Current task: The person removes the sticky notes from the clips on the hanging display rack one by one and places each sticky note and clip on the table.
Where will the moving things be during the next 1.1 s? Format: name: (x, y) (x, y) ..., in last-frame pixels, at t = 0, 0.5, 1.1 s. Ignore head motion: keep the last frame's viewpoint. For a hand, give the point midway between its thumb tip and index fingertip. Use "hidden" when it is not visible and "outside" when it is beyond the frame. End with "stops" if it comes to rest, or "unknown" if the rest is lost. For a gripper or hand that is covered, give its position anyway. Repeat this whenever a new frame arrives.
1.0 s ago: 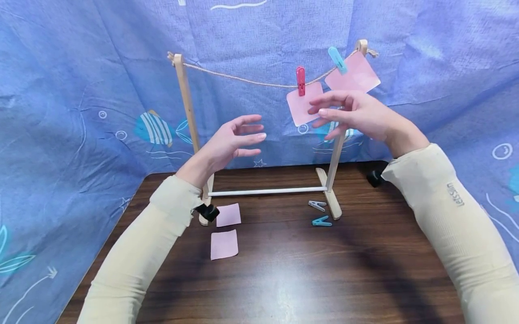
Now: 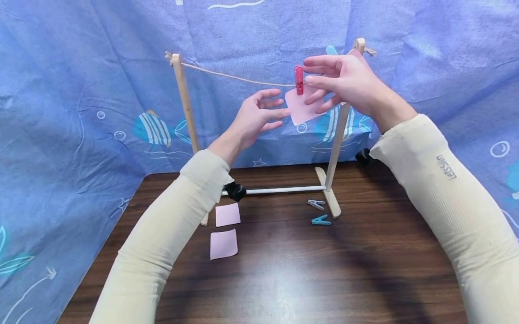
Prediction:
right hand: (306, 70) (301, 70) (295, 67)

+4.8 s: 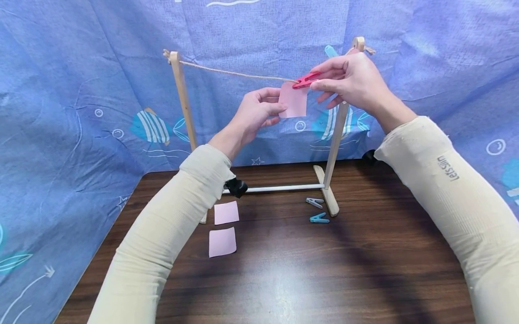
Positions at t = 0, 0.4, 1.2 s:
pink sticky note: (293, 100) (293, 98) (279, 106)
red clothespin: (306, 81) (307, 78) (322, 68)
left hand: (288, 98) (286, 97) (271, 103)
right hand: (312, 77) (314, 75) (331, 67)

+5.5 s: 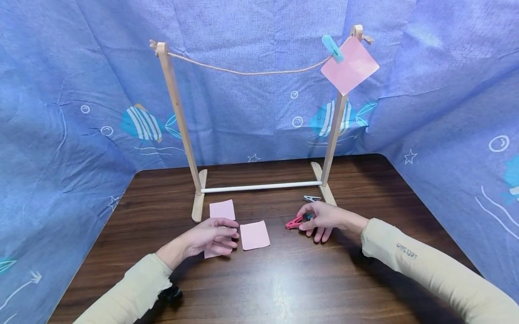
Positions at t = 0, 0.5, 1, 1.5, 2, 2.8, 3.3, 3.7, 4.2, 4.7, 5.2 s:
pink sticky note: (350, 66) (350, 66) (350, 66) (350, 66) (350, 66) (350, 66) (350, 66) (350, 66) (350, 66) (345, 75) (333, 73)
left hand: (236, 231) (237, 232) (243, 228) (248, 204) (269, 178) (285, 124) (291, 101) (305, 88) (314, 88) (322, 84) (324, 78)
right hand: (299, 225) (300, 224) (305, 215) (306, 187) (312, 155) (329, 105) (338, 61) (337, 44) (334, 44) (331, 40) (331, 39)

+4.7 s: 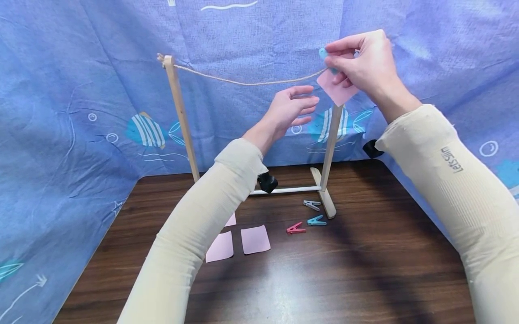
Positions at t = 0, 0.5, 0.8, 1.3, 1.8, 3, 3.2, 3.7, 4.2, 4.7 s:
pink sticky note: (339, 85) (328, 83) (323, 84) (313, 87) (312, 90) (313, 100) (311, 100) stops
light blue clothespin: (327, 59) (323, 58) (320, 57) (321, 61) (324, 66) (319, 74) (318, 75) (322, 79) stops
left hand: (319, 93) (321, 87) (315, 86) (303, 83) (302, 86) (303, 99) stops
right hand: (326, 52) (326, 52) (325, 51) (330, 55) (330, 65) (316, 62) (316, 66) (327, 77) stops

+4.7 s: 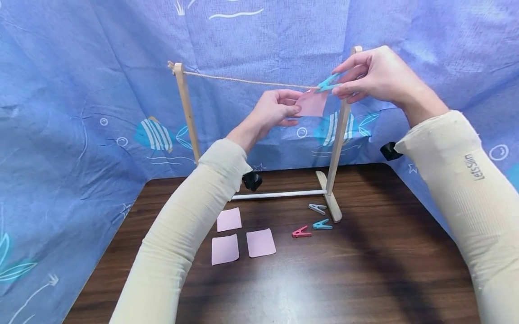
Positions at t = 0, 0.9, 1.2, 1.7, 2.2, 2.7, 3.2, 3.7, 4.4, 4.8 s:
pink sticky note: (312, 103) (312, 99) (312, 96) (311, 99) (304, 130) (288, 173) (267, 199) (258, 208) stops
light blue clothespin: (328, 85) (327, 80) (330, 74) (328, 81) (323, 114) (305, 161) (294, 188) (297, 197) (291, 209) (290, 212)
left hand: (305, 102) (303, 100) (302, 98) (301, 101) (293, 128) (277, 170) (257, 194) (250, 205) (251, 207) (252, 211)
right hand: (335, 82) (338, 79) (338, 76) (338, 83) (334, 116) (315, 163) (300, 188) (300, 199) (295, 210) (295, 215)

